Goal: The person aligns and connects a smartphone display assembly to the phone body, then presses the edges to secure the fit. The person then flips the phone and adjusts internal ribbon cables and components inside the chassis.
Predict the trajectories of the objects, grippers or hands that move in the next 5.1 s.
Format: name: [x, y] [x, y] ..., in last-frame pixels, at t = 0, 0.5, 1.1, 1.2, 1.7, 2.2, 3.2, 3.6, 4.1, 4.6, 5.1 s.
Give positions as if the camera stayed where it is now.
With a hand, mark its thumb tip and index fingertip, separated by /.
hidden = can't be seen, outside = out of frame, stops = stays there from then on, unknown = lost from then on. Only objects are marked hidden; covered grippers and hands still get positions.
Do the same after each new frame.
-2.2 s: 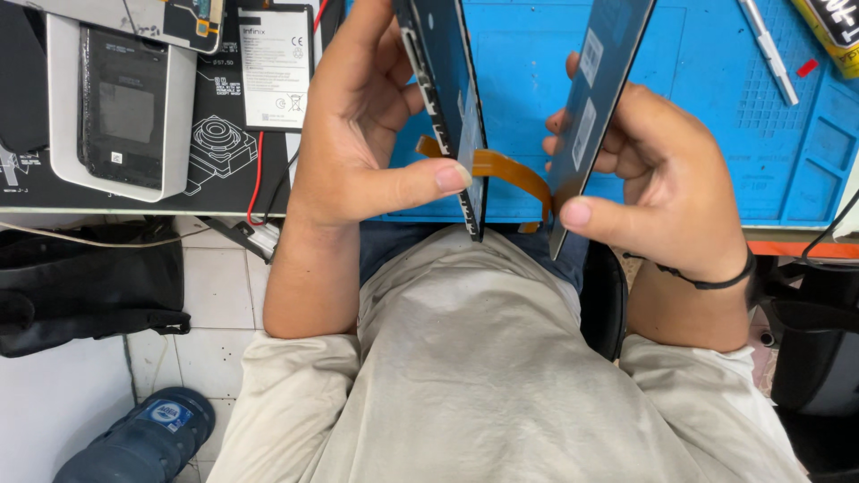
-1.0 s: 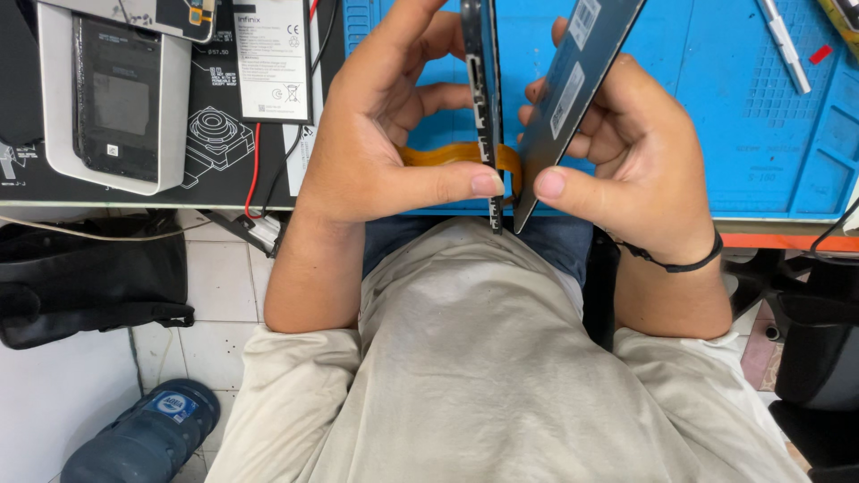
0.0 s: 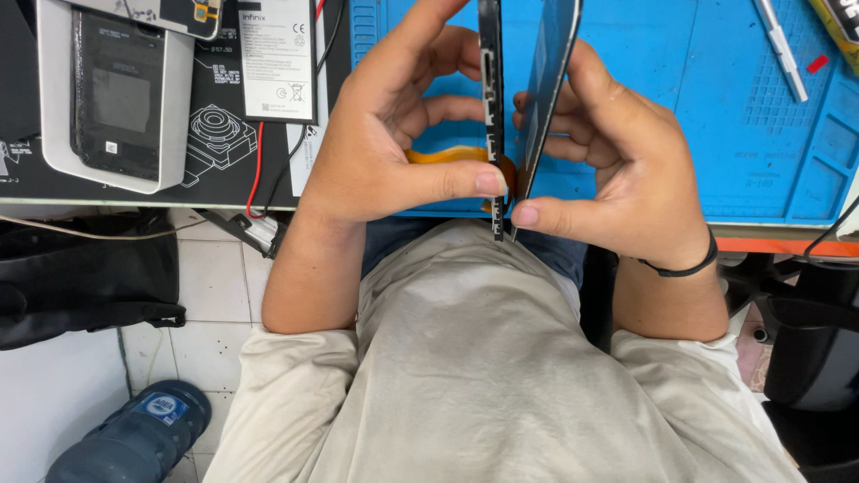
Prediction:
smartphone chassis with circuit boards: [491, 101] [479, 94] [481, 108] [481, 109] [485, 111] [484, 118] [477, 136] [478, 136] [475, 141] stops
black display assembly with orange flex cable: [542, 101] [513, 94] [503, 108] [503, 108] [505, 108] [505, 115] [497, 134] [498, 134] [497, 137] [490, 140] [485, 134]
left hand: [498, 189]/[459, 6] [488, 213]/[458, 15] [489, 223]/[468, 43] [491, 225]/[467, 45] [491, 226]/[473, 53] [486, 232]/[473, 66] [484, 255]/[498, 104] [483, 252]/[495, 110] [486, 254]/[499, 117] [471, 252]/[496, 115] [468, 244]/[488, 135]
right hand: [514, 221]/[563, 42] [503, 231]/[532, 68] [495, 239]/[523, 82] [494, 240]/[523, 83] [496, 242]/[523, 91] [497, 247]/[525, 108] [497, 261]/[524, 128] [496, 262]/[524, 129] [494, 262]/[527, 127] [485, 259]/[526, 130] [482, 253]/[517, 121]

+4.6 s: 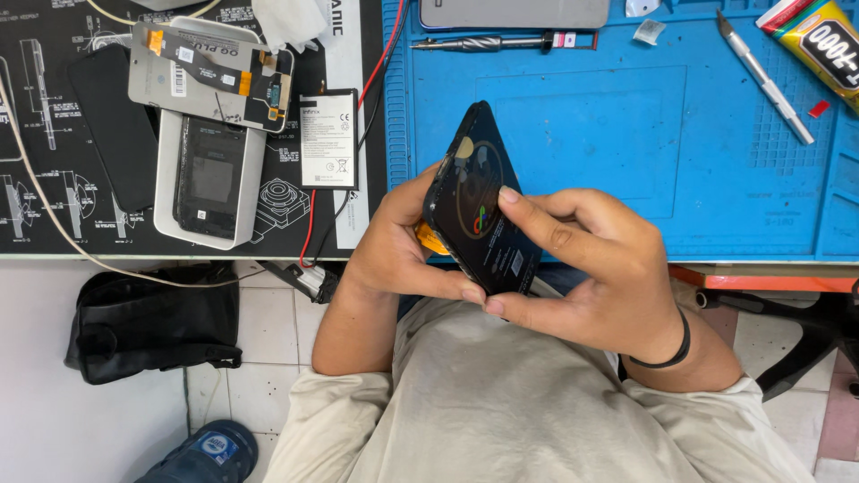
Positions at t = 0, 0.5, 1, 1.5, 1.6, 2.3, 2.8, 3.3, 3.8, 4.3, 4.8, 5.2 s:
smartphone chassis with circuit boards: [470, 208] [469, 205] [469, 200] [471, 190] [467, 188] [441, 128] [442, 131] [445, 131] [449, 137] stops
black display assembly with orange flex cable: [485, 204] [480, 199] [478, 194] [479, 185] [475, 183] [447, 115] [450, 118] [453, 119] [457, 126] stops
left hand: [478, 297]/[488, 184] [476, 290]/[484, 200] [481, 278]/[481, 177] [485, 267]/[478, 161] [476, 258]/[466, 148] [376, 107]/[433, 80] [376, 107]/[447, 91] [395, 112]/[439, 91] [390, 114]/[441, 92] [383, 112]/[446, 101] [416, 126]/[426, 83] [423, 132]/[400, 82]
right hand: [490, 303]/[508, 196] [487, 297]/[500, 190] [491, 285]/[496, 180] [494, 289]/[489, 167] [491, 285]/[486, 157] [510, 179]/[547, 147] [518, 173]/[559, 173] [506, 194]/[553, 175] [506, 196]/[547, 167] [507, 198]/[540, 165] [509, 216]/[527, 174] [518, 215]/[554, 183]

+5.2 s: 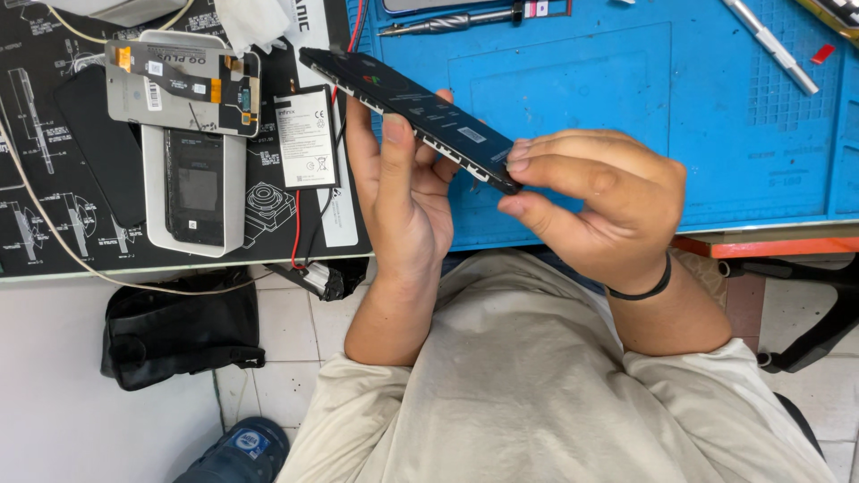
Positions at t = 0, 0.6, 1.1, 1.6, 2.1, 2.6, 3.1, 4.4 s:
smartphone chassis with circuit boards: [413, 130] [427, 138] [410, 134] [436, 150] [461, 178] [440, 160] [412, 140] [423, 137]
black display assembly with orange flex cable: [419, 117] [432, 126] [416, 123] [445, 142] [470, 169] [449, 152] [420, 128] [427, 127]
left hand: [388, 123]/[367, 72] [408, 136]/[382, 78] [342, 121]/[400, 88] [404, 148]/[409, 88] [458, 185]/[450, 114] [415, 156]/[422, 97] [367, 126]/[409, 96] [375, 135]/[377, 101]
right hand: [491, 201]/[522, 165] [557, 146]/[477, 144] [478, 186]/[499, 137] [531, 198]/[490, 142] [498, 183]/[463, 128] [516, 203]/[491, 165] [484, 208]/[504, 169] [494, 171]/[524, 146]

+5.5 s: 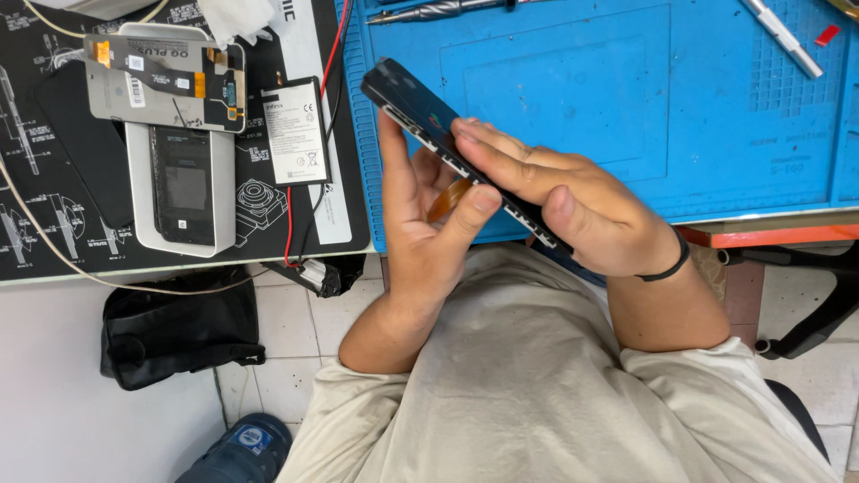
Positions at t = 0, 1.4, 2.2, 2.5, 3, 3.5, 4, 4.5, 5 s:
smartphone chassis with circuit boards: [459, 165] [442, 181] [390, 140] [390, 136] [386, 139] [387, 140] [401, 143] [410, 115] [427, 74]
black display assembly with orange flex cable: [456, 145] [451, 171] [398, 127] [398, 123] [394, 126] [395, 126] [408, 133] [411, 107] hidden
left hand: [492, 194]/[393, 108] [460, 221]/[418, 116] [342, 137]/[357, 76] [345, 128]/[359, 78] [348, 133]/[343, 80] [349, 138]/[350, 81] [330, 137]/[401, 103] [343, 158]/[334, 94] [402, 174]/[367, 110]
right hand: [550, 196]/[470, 152] [495, 216]/[453, 151] [472, 205]/[491, 185] [476, 190]/[489, 167] [463, 182]/[486, 165] [465, 190]/[489, 161] [457, 189]/[498, 159] [492, 165]/[516, 128] [544, 131]/[553, 103]

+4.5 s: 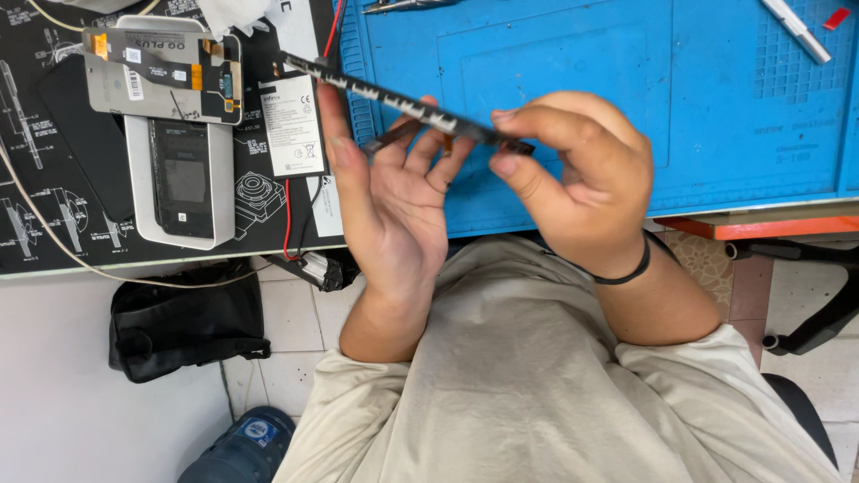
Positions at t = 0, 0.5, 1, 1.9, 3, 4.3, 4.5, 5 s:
smartphone chassis with circuit boards: [407, 107] [424, 65] [445, 61] [537, 54] [556, 52] [559, 56] [544, 57] [558, 53]
black display assembly with orange flex cable: [408, 99] hidden hidden hidden [555, 37] [557, 42] [542, 43] [557, 39]
left hand: [339, 151]/[330, 86] [399, 168]/[364, 103] [421, 167]/[373, 94] [535, 29]/outside [536, 82]/[534, 15] [524, 85]/[517, 1] [513, 85]/[501, 11] [514, 79]/[513, 15]
right hand: [491, 159]/[515, 121] [544, 124]/[553, 95] [557, 111]/[568, 79] unknown

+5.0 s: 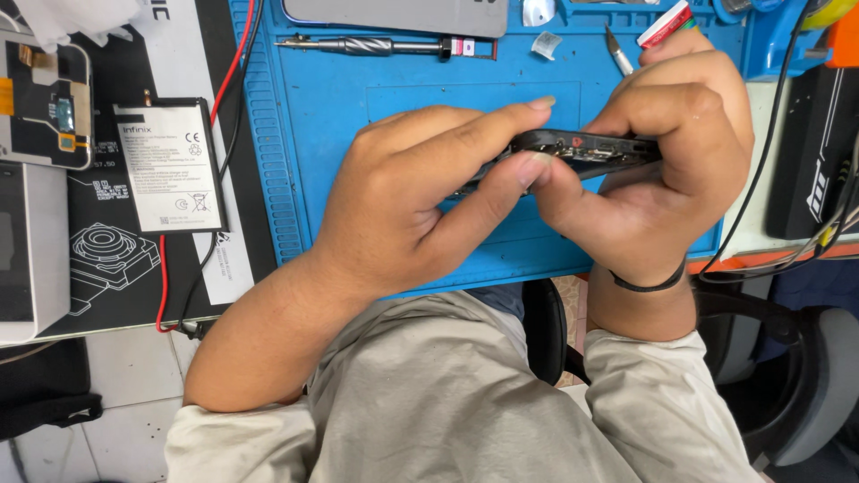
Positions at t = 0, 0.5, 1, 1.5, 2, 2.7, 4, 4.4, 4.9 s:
smartphone chassis with circuit boards: [566, 156] [566, 154] [571, 159] [570, 160] [566, 159] [566, 157] [574, 155] [577, 177] [596, 198]
black display assembly with orange flex cable: [566, 141] [566, 138] [571, 147] [570, 150] [567, 148] [566, 145] [575, 145] [577, 171] [596, 192]
left hand: [526, 179]/[535, 112] [525, 167]/[533, 100] [524, 178]/[542, 106] [525, 181]/[542, 109] [522, 173]/[539, 117] [527, 171]/[532, 131] [533, 180]/[539, 103] [521, 195]/[522, 168] [532, 217]/[535, 192]
right hand: [514, 163]/[607, 128] [525, 164]/[599, 132] [535, 168]/[601, 139] [532, 166]/[603, 137] [539, 159]/[606, 126] [535, 159]/[602, 123] [554, 174]/[613, 116] [547, 199]/[602, 144] [551, 220]/[592, 169]

